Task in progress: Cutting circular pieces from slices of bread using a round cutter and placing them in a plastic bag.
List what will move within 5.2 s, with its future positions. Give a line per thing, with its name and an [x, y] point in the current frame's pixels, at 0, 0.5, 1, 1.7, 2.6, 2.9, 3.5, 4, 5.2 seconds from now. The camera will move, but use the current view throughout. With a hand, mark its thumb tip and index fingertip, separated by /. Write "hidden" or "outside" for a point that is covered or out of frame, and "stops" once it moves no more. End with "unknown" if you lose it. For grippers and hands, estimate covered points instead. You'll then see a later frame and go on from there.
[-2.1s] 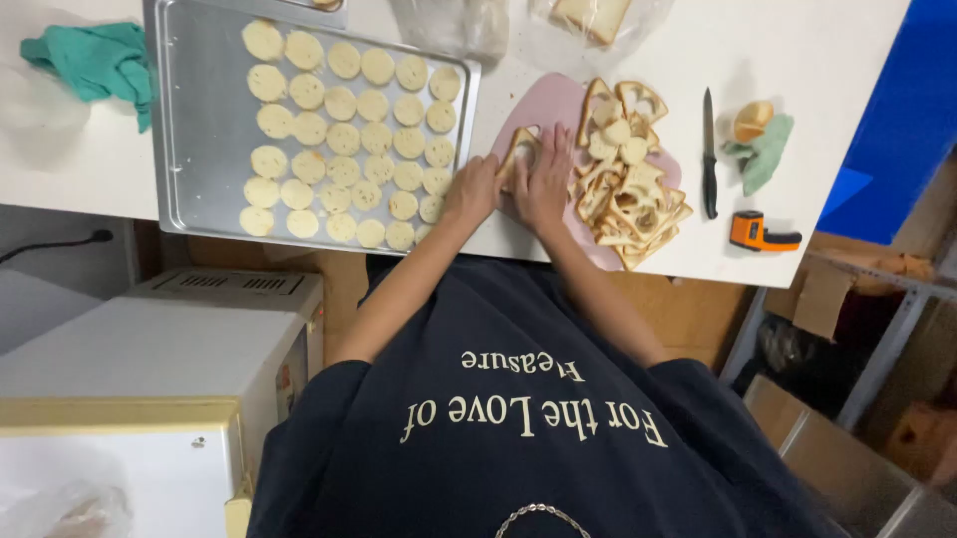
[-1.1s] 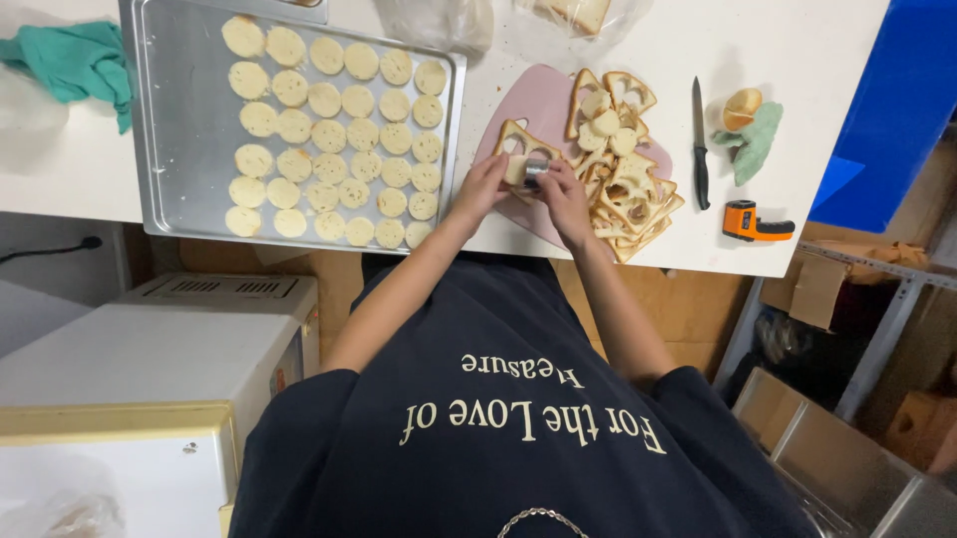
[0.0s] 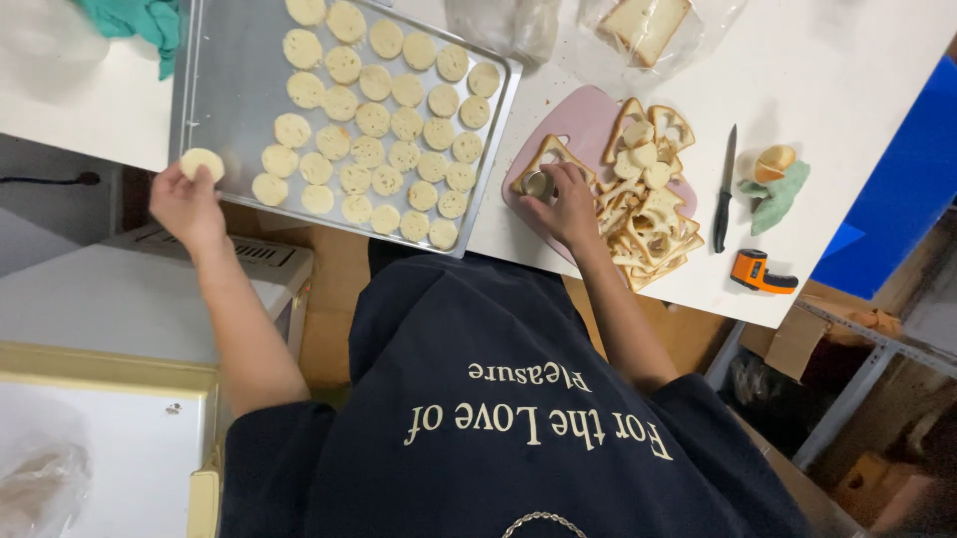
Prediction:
round metal cutter: [540, 185] [535, 185] [599, 180] [676, 231] [543, 188] [544, 186] [544, 186] [547, 181] hidden
bread slice with holes: [547, 166] [547, 166] [547, 166] [553, 192] [555, 179] [555, 177] [556, 178] [537, 173] [520, 177]
round bread piece: [202, 166] [227, 171] stops
left hand: [202, 166]/[187, 160] [224, 177]/[208, 168] [422, 155]/[421, 151] [532, 189]/[533, 171] [521, 182]/[517, 175] [519, 184]/[516, 175] [517, 186]/[517, 175] [517, 186]/[516, 173] [513, 178]/[516, 172]
right hand: [525, 200]/[541, 166] [523, 200]/[539, 166] [583, 188]/[605, 160] [677, 235]/[696, 223] [531, 202]/[549, 169] [530, 202]/[549, 169] [527, 202]/[551, 169] [527, 191]/[560, 140] [533, 161]/[566, 118]

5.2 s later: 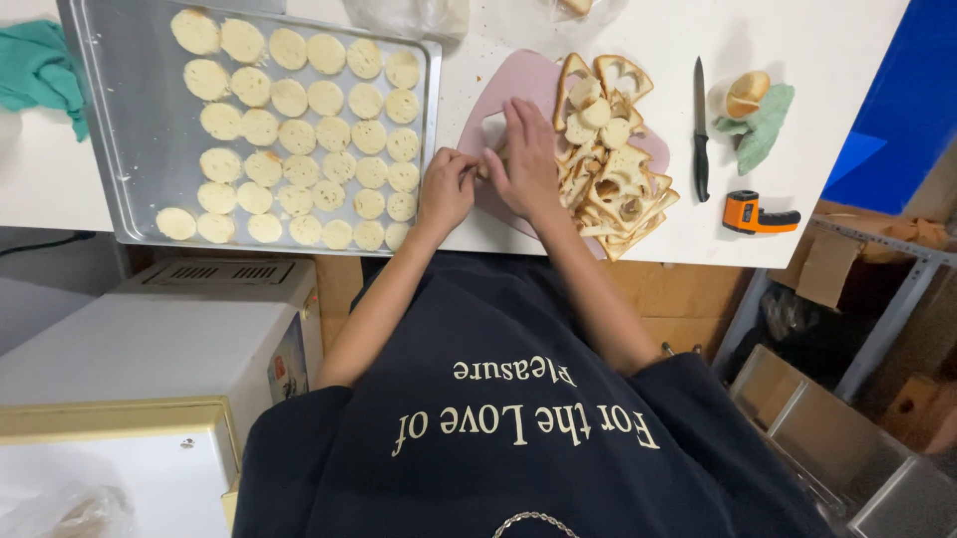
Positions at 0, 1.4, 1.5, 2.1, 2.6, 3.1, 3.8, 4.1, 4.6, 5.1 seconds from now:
round metal cutter: hidden hidden hidden [499, 174] [556, 172] [596, 187] [549, 190] [561, 189] [585, 188] [585, 188]
bread slice with holes: [481, 167] [542, 169] [541, 168] [517, 153] [537, 145] stops
round bread piece: hidden hidden hidden hidden hidden [533, 167] [494, 122] [483, 120] [508, 135] [566, 138]
black-handled knife: [700, 130] [700, 130] [700, 130] [700, 130] [700, 130] [700, 130] [700, 130] [700, 130] [693, 125] [619, 174]
left hand: [473, 171]/[475, 163] [471, 187]/[475, 184] [472, 186]/[475, 183] [477, 186]/[485, 164] [548, 194]/[544, 147] [538, 166]/[543, 160] [489, 121]/[490, 114] [492, 118]/[491, 114] [514, 135]/[510, 121] [562, 142]/[564, 128]
right hand: [486, 152]/[511, 101] [482, 130]/[497, 89] [487, 122]/[509, 88] [499, 192]/[497, 160] [569, 174]/[555, 169] [612, 179]/[597, 162] [530, 202]/[540, 181] [548, 190]/[561, 168] [696, 153]/[706, 142] [627, 200]/[633, 187]

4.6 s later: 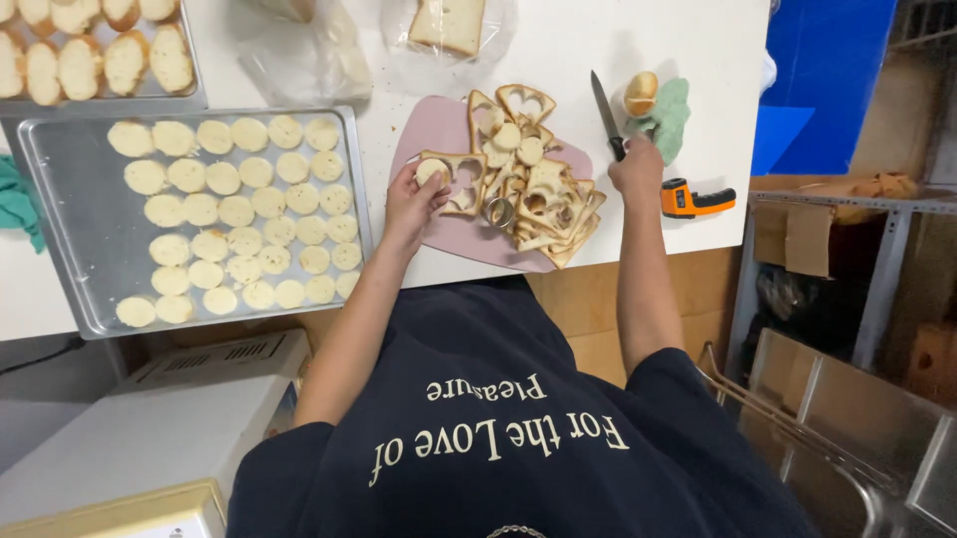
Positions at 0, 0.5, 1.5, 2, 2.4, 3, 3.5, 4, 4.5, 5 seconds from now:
round bread piece: [432, 175] [482, 167] [490, 177] [498, 187] [499, 196] [501, 199] [497, 186] [493, 173] [496, 174] [500, 178]
black-handled knife: [613, 131] [536, 190] [515, 193] [513, 198] [514, 199] [560, 178] [554, 177] [513, 197] stops
left hand: [436, 173]/[433, 162] [478, 171]/[480, 159] [487, 175]/[494, 156] [497, 184]/[506, 171] [498, 192]/[509, 179] [501, 191]/[518, 184] [498, 181]/[505, 171] [490, 173]/[495, 156] [494, 179]/[497, 156] [496, 182]/[504, 161]
right hand: [622, 156]/[629, 144] [549, 212]/[552, 200] [534, 217]/[535, 210] [534, 217]/[535, 213] [535, 220]/[534, 208] [533, 208]/[529, 197] [537, 192]/[537, 189] [532, 216]/[530, 202] stops

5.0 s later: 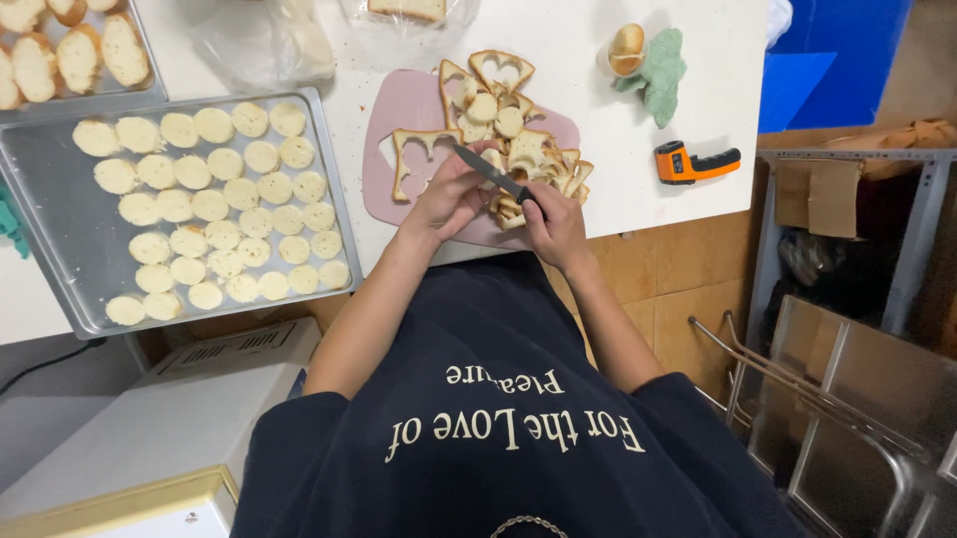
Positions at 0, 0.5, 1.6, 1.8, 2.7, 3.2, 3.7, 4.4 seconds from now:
round bread piece: [490, 164] [491, 179] [498, 171] [491, 160] [418, 142] [445, 129] hidden hidden
black-handled knife: [504, 182] [512, 179] [549, 130] [545, 129] [585, 150] [612, 173] [607, 174] [635, 167]
left hand: [486, 169]/[494, 146] [492, 175]/[503, 156] [489, 163]/[495, 155] [478, 160]/[487, 155] [409, 140]/[404, 136] [443, 134]/[436, 117] [479, 150]/[469, 114] [449, 133]/[463, 120]
right hand: [525, 200]/[517, 185] [531, 196]/[525, 183] [515, 162]/[512, 164] [512, 164]/[509, 156] [570, 168]/[576, 162] [583, 193]/[593, 192] [571, 190]/[592, 180] [608, 180]/[616, 171]

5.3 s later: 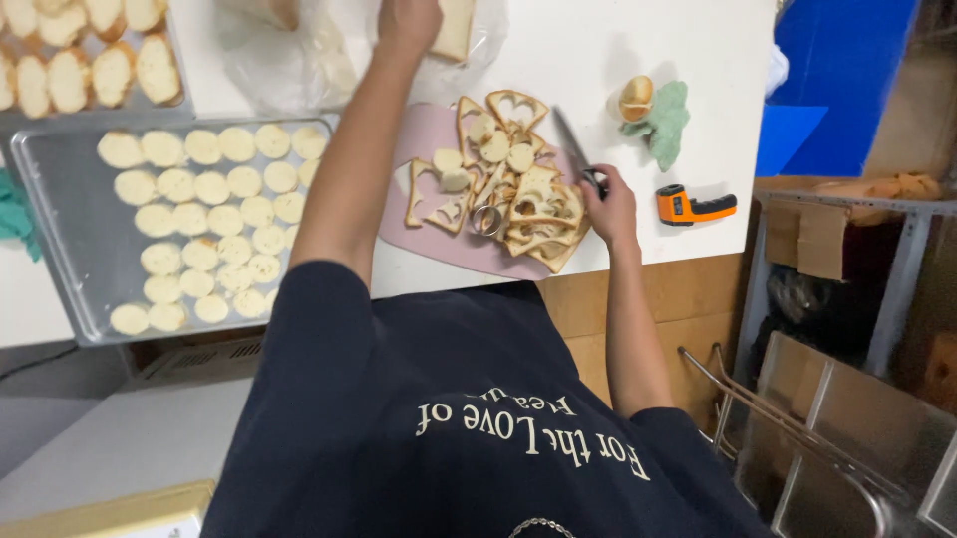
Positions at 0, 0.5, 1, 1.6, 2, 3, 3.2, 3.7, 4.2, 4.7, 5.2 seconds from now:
round metal cutter: [487, 221] hidden hidden [484, 221] [433, 214] stops
square bread slice: [446, 27] [432, 35] [429, 121] [426, 227] [418, 231] stops
left hand: outside/[430, 2] [425, 32]/[413, 10] unknown
right hand: [586, 181]/[596, 166] [472, 202]/[470, 198] [454, 194]/[448, 173] [477, 237]/[480, 204] [427, 232]/[433, 196] [439, 236]/[439, 201] [438, 236]/[438, 201] [438, 237]/[438, 202] [416, 222]/[428, 172] [406, 199]/[407, 157] [431, 183]/[448, 148]

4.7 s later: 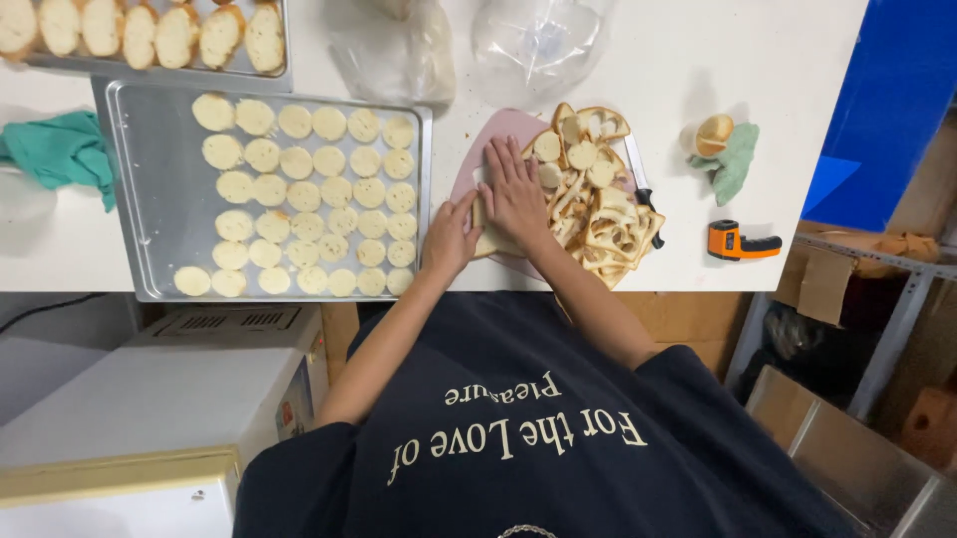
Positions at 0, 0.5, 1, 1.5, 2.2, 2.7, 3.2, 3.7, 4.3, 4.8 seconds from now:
round metal cutter: [513, 209] [515, 208] [518, 208] [520, 209] [536, 222] [552, 225] [516, 226] [516, 227] hidden hidden
square bread slice: [490, 227] [493, 223] [495, 223] [496, 219] [496, 219] [496, 219] [499, 213] [501, 211] [487, 219] [490, 216]
round bread piece: hidden hidden hidden [504, 208] [187, 216] [183, 238] stops
left hand: [480, 231]/[474, 190] [483, 232]/[474, 191] [479, 229]/[472, 187] [504, 219]/[503, 194] [193, 220]/[175, 213] [185, 238]/[161, 230] [467, 233]/[469, 208] [480, 239]/[482, 203] [481, 243]/[482, 196] [485, 248]/[481, 191]
right hand: [481, 187]/[491, 145] [509, 174]/[533, 143] [516, 222]/[525, 193] [536, 210]/[524, 210] [529, 237]/[543, 207] [535, 236]/[553, 208] [506, 242]/[520, 208] [512, 238]/[533, 193] [489, 195]/[507, 154] [506, 186]/[526, 153]

